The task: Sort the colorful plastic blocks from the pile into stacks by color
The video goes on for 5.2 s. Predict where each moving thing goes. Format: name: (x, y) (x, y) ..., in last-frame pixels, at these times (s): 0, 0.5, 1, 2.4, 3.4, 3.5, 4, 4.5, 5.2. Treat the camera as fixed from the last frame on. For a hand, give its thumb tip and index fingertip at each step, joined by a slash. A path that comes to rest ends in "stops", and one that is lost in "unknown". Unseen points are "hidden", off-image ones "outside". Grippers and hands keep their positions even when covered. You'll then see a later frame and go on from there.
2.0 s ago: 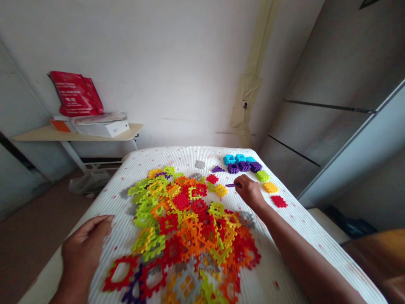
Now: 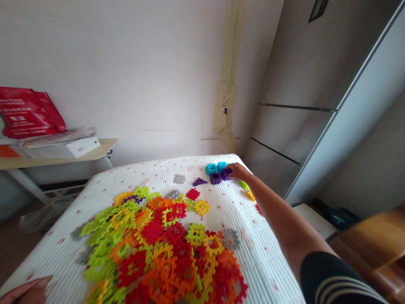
purple triangular block: hidden hidden hidden (192, 237) (217, 207) (217, 207) (216, 201) (224, 202) (222, 204)

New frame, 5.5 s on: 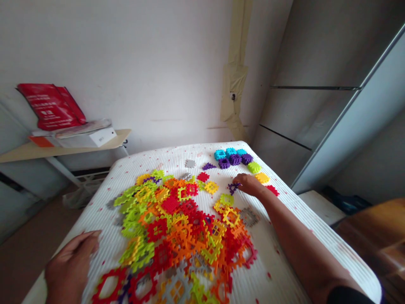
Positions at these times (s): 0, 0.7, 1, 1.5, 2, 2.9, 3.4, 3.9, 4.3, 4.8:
purple triangular block: (223, 178) (208, 162) (207, 165) (206, 166) (206, 167) (206, 169) (207, 170) (210, 167) stops
purple triangular block: (125, 290) (125, 290) (125, 290) (125, 290) (125, 290) (125, 290) (125, 290) (125, 290) outside outside
left hand: (100, 236)/(98, 236) (101, 234)/(99, 233) (101, 234)/(100, 232) (100, 234)/(100, 233) (101, 234)/(101, 232) (100, 230)/(103, 233) (99, 229)/(97, 225) (104, 302)/outside outside/(126, 300) outside

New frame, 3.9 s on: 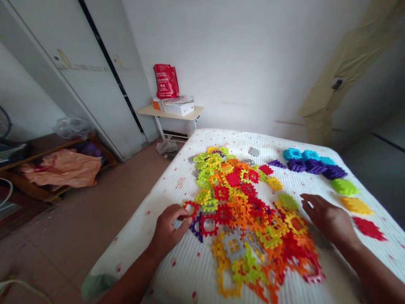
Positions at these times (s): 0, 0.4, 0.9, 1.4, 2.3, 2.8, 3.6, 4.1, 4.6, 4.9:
purple triangular block: (197, 227) (199, 232) (199, 230) (190, 204) (247, 182) (241, 180) (241, 192) (281, 158) (275, 160) (275, 161)
left hand: (190, 216)/(189, 218) (203, 238)/(199, 224) (196, 233)/(202, 228) (185, 211)/(184, 200) (245, 190)/(239, 182) (239, 189)/(235, 185) (239, 195)/(243, 197) (233, 188)/(234, 186) stops
right hand: (304, 202)/(298, 196) (312, 212)/(302, 208) (308, 211)/(301, 208) (308, 211)/(301, 208) (299, 205)/(290, 201) (254, 190)/(245, 179) (249, 200)/(244, 189) (284, 165)/(281, 154) (281, 162)/(276, 156) (279, 163)/(275, 157)

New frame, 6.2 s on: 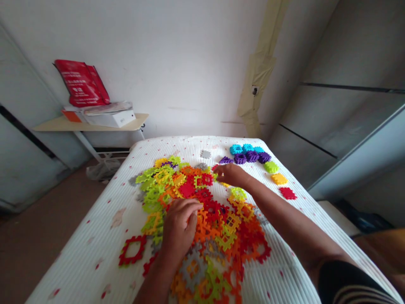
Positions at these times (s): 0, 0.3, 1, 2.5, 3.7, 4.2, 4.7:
purple square block: hidden hidden (227, 210) (215, 214) (251, 158) (253, 152) (251, 152)
left hand: (194, 212)/(202, 208) (211, 224)/(215, 213) (205, 226)/(224, 215) (205, 213)/(205, 210) (199, 209)/(194, 207) unknown
right hand: (220, 178)/(215, 173) (224, 212)/(216, 205) (243, 202)/(236, 195) (221, 212)/(217, 207) (252, 166)/(246, 155) (256, 157)/(250, 149) (255, 157)/(250, 149)

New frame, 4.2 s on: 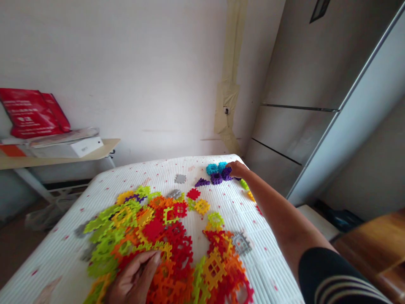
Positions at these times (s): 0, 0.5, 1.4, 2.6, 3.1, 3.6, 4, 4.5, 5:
purple square frame block: hidden hidden hidden (129, 204) (129, 204) (129, 204) (129, 204) (138, 203) (142, 202)
right hand: (232, 175)/(226, 168) (231, 175)/(225, 168) (224, 216)/(219, 215) stops

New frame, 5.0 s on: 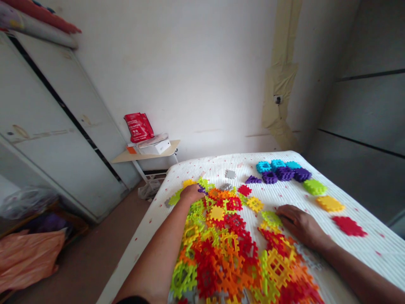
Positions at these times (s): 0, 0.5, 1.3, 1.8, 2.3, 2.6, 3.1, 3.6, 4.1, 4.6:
purple square frame block: (202, 190) (203, 190) (193, 191) (230, 221) (247, 228) (255, 230) (281, 214) (280, 215) (282, 211) (274, 171)
purple square frame block: hidden hidden (193, 198) (224, 226) (240, 229) stops
left hand: (203, 194)/(200, 192) (205, 195)/(202, 193) (196, 192)/(195, 191) (230, 226)/(226, 219) (246, 232)/(242, 217) (243, 229)/(237, 218) (242, 231)/(236, 215) (241, 230)/(236, 214) stops
right hand: (281, 217)/(275, 217) (282, 216)/(276, 217) (280, 217)/(273, 211) (254, 224)/(248, 216) (263, 235)/(257, 228) (266, 229)/(263, 225) (293, 212)/(286, 204) (283, 224)/(279, 211) (286, 217)/(280, 204) (277, 176)/(272, 167)

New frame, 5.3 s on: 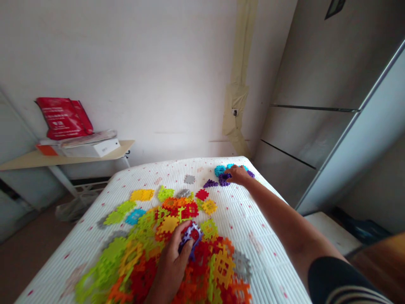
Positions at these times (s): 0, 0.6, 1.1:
right hand: (228, 180)/(225, 174) (225, 185)/(221, 180) (206, 234)/(203, 220)

